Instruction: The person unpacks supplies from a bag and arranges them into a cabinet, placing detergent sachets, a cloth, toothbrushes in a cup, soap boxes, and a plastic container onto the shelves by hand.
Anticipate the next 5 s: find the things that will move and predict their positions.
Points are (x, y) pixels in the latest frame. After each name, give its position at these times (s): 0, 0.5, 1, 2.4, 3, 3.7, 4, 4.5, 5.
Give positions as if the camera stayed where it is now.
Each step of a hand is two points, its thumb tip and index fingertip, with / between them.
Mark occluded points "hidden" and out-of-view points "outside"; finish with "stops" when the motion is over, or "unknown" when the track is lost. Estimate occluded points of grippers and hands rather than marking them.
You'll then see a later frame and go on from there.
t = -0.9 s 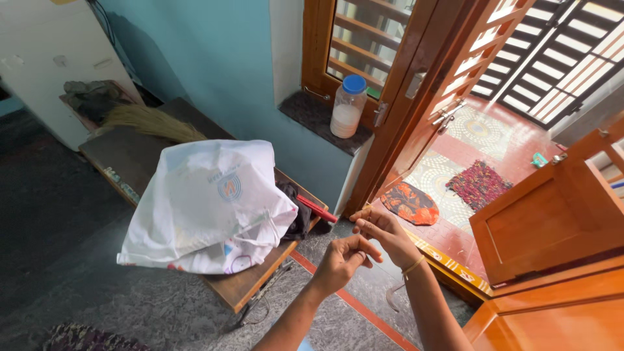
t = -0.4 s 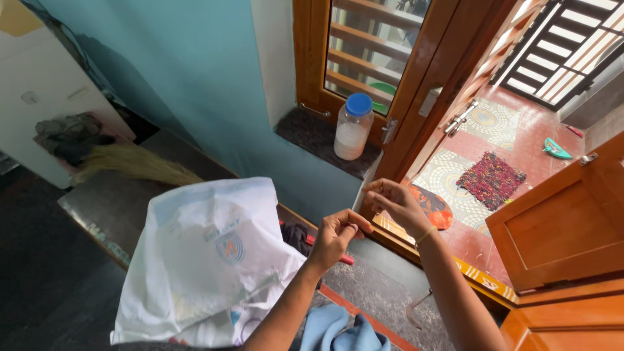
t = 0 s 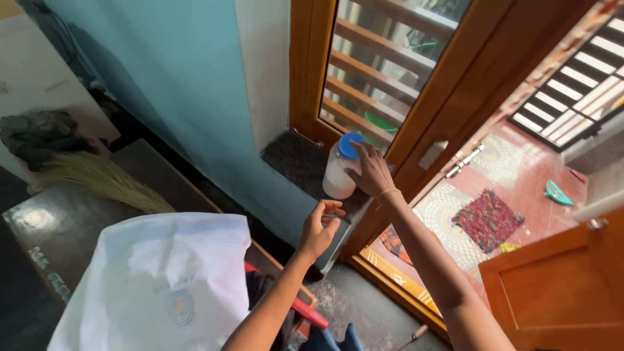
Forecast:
clear plastic jar with blue lid: (343, 167) (346, 169) (349, 164) outside hidden hidden hidden hidden hidden
left hand: (337, 220)/(340, 207) (362, 192)/(327, 159) (363, 181)/(331, 151) outside unknown
right hand: (347, 170)/(353, 142) (347, 178)/(353, 136) (342, 152)/(363, 150) outside unknown

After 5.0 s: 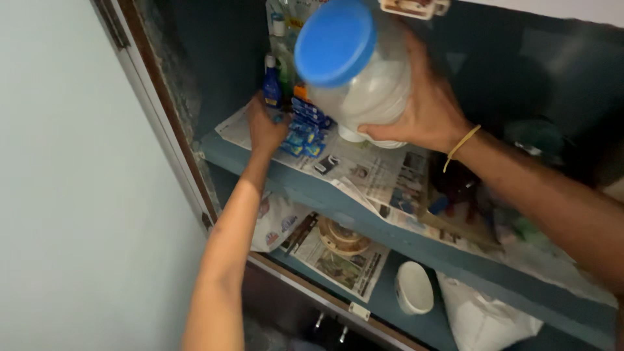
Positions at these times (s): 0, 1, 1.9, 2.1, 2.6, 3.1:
clear plastic jar with blue lid: (359, 76) (319, 20) (321, 28) (307, 31) (294, 32) (282, 54)
small blue bottle with white cap: (272, 84) (270, 86) (269, 101) (269, 105) hidden hidden
clear bottle with green label: (284, 59) (284, 59) (288, 44) (280, 58) (273, 68) (262, 74)
left hand: (289, 115)/(266, 87) (281, 93)/(267, 78) (299, 48)/(268, 22) (293, 51)/(265, 26) (286, 67)/(253, 45) (277, 83)/(234, 56)
right hand: (364, 133)/(406, 23) (317, 46)/outside (316, 40)/(334, 5) (301, 41)/outside (280, 38)/outside (272, 61)/(294, 30)

